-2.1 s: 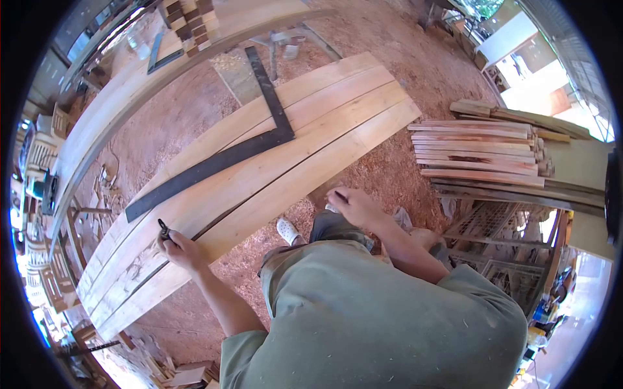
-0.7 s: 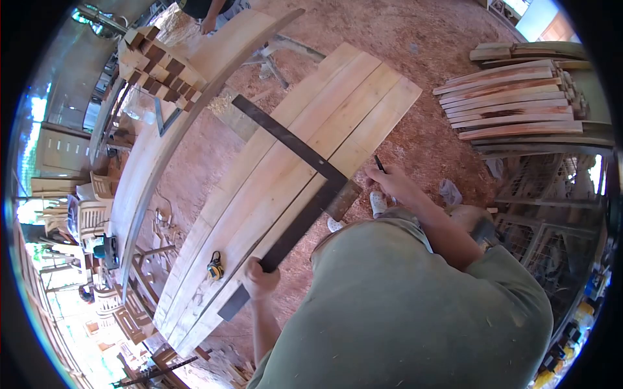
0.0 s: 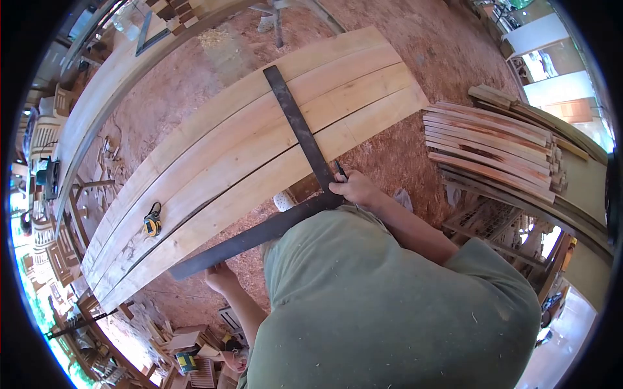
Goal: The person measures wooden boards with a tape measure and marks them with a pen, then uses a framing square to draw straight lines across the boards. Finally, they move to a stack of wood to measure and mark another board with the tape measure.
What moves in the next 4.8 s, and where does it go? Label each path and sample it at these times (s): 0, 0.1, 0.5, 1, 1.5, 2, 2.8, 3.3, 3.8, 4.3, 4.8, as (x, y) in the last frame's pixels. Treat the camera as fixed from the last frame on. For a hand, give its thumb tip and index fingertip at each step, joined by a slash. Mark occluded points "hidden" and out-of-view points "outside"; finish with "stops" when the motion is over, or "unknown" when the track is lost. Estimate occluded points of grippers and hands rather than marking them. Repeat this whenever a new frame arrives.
black framing square: (297, 214) (297, 213) (302, 203) (304, 190) stops
black pen: (341, 171) (342, 169) (354, 169) (348, 159) (351, 158) (351, 157) (347, 157) (353, 118) (335, 115) (342, 121) (360, 127)
left hand: (205, 262)/(208, 260) (198, 268)/(197, 258) (190, 254)/(195, 245) (189, 243)/(197, 241) stops
right hand: (329, 187)/(333, 190) (331, 184)/(335, 188) (343, 181)/(351, 188) (336, 167)/(337, 172) (337, 165)/(339, 172) (337, 165)/(336, 171) (338, 165)/(337, 170) (338, 115)/(334, 107) (322, 112)/(318, 107) (326, 119)/(323, 115) (345, 124)/(339, 121)

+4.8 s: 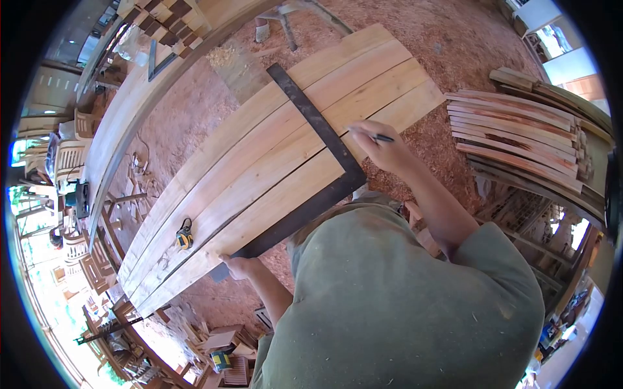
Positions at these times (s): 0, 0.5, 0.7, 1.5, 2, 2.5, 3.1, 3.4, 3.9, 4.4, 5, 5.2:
black framing square: (324, 199) (324, 199) (324, 200) (286, 170) (266, 127) (271, 128) (271, 128) (271, 128) (271, 128) (271, 128) hidden hidden
yellow and black tape measure: (184, 238) (184, 238) (184, 238) (184, 238) (184, 238) (187, 230) (287, 183) (340, 195) (445, 151) (476, 127) (519, 84) (532, 105)
black pen: (374, 135) (361, 140) (388, 169) (333, 141) (381, 92) (408, 167) (339, 205) (379, 195) (455, 141) (482, 113) (515, 74) (525, 98)
left hand: (217, 254)/(228, 252) (219, 253)/(229, 252) (219, 253)/(229, 252) (180, 216)/(181, 218) (185, 189)/(184, 197) (193, 218)/(188, 229) (297, 186)/(293, 179) (348, 204)/(341, 199) (448, 130)/(446, 136) (480, 116)/(477, 115) (512, 58)/(511, 57) outside
right hand: (358, 133)/(353, 130) (348, 140)/(345, 137) (372, 170)/(375, 169) (336, 155)/(345, 159) (368, 102)/(362, 110) (412, 152)/(394, 162) (330, 207)/(332, 205) (364, 199)/(360, 196) (451, 145)/(445, 130) (481, 114)/(476, 105) (516, 76)/(508, 75) (525, 99)/(520, 100)

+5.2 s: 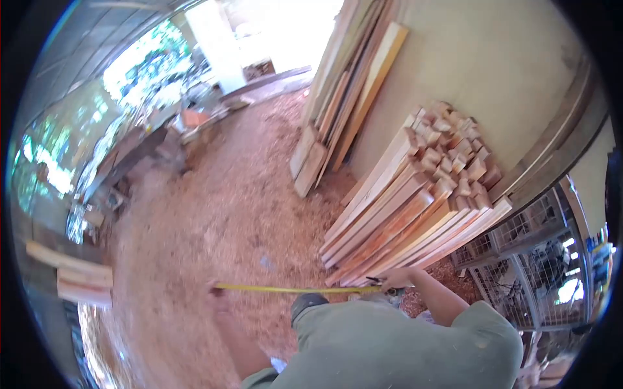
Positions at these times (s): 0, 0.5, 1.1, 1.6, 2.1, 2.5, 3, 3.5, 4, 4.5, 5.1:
yellow and black tape measure: (391, 290) (324, 245) (281, 196) (296, 154) (332, 142) (326, 140) (331, 136) (335, 138) (328, 150) (306, 158) (294, 165)
black pen: (375, 280) (331, 232) (301, 196) (320, 170) hidden hidden hidden hidden hidden (318, 161) (305, 176)
left hand: (211, 282)/(211, 281) (291, 172)/(289, 176) (260, 114)/(259, 119) (270, 63)/(270, 64) (348, 34)/(348, 34) (391, 39)/(391, 40) (405, 35)/(405, 33) (410, 22)/(411, 23) (402, 57)/(403, 57) (379, 103)/(379, 105) (374, 108)/(374, 107)
right hand: (379, 293)/(375, 290) (319, 237)/(327, 245) (289, 199)/(292, 207) (311, 170)/(311, 176) (332, 172)/(336, 177) (327, 173)/(325, 180) (332, 164)/(328, 173) (341, 161)/(340, 170) (336, 163)/(334, 171) (311, 157)/(309, 164) (298, 171)/(296, 178)

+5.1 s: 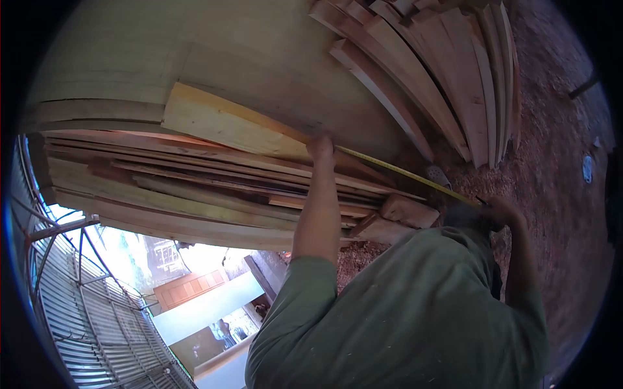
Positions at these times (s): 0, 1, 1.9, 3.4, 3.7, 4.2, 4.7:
yellow and black tape measure: (493, 218) (455, 170) (428, 177) (436, 174) (432, 166) (399, 170) (391, 170)
black pen: (482, 201) hidden hidden hidden (417, 155) (376, 145) (369, 149)
left hand: (330, 131)/(327, 133) (306, 116)/(304, 120) (301, 126)/(296, 130) (275, 93)/(272, 98) (209, 73)/(203, 75) (161, 82)/(156, 83) (162, 83)/(159, 82)
right hand: (482, 213)/(485, 214) (447, 172)/(449, 168) (417, 170)/(423, 173) (423, 173)/(428, 176) (416, 162)/(423, 172) (379, 154)/(388, 166) (371, 157)/(383, 168)

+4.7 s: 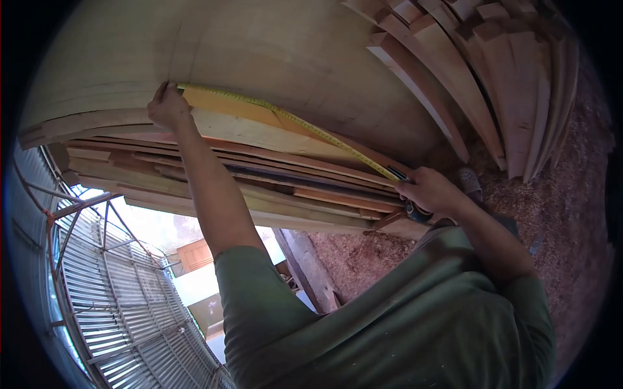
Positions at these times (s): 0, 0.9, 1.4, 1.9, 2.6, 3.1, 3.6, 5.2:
yellow and black tape measure: (417, 208) (397, 181) (388, 167) (405, 163) (550, 273) (462, 251) (145, 111) (70, 74)
black pen: (398, 174) (380, 148) (374, 138) (389, 139) (425, 187) (452, 232) (116, 91) hidden
left hand: (172, 84)/(169, 83) (173, 81)/(168, 84) (173, 83)/(169, 84) (172, 83)/(170, 85) (277, 202)/(277, 202) (382, 244)/(380, 247) (379, 243)/(381, 247) (384, 245)/(387, 247)
right hand: (399, 186)/(410, 196) (382, 165)/(388, 171) (374, 155)/(378, 163) (388, 152)/(394, 158) (541, 252)/(544, 246) (443, 245)/(446, 247) (117, 109)/(130, 116) (53, 81)/(62, 81)

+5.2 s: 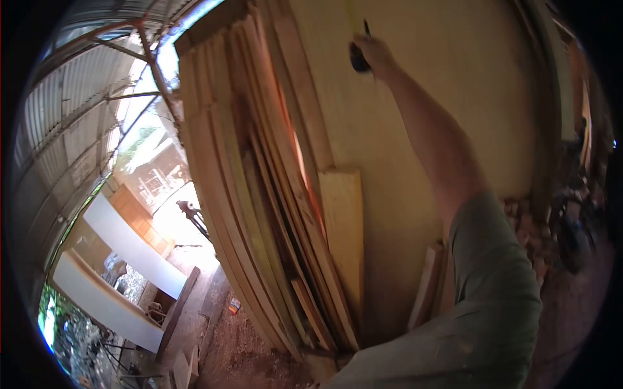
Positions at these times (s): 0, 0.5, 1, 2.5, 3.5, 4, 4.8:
yellow and black tape measure: (359, 58) (506, 201) hidden (568, 347) hidden hidden hidden
black pen: (368, 35) (542, 284) hidden hidden hidden hidden hidden
left hand: (319, 363)/(318, 366) (310, 384)/(311, 387) (339, 388)/outside unknown
right hand: (355, 38)/(352, 49) (513, 176)/(503, 187) unknown

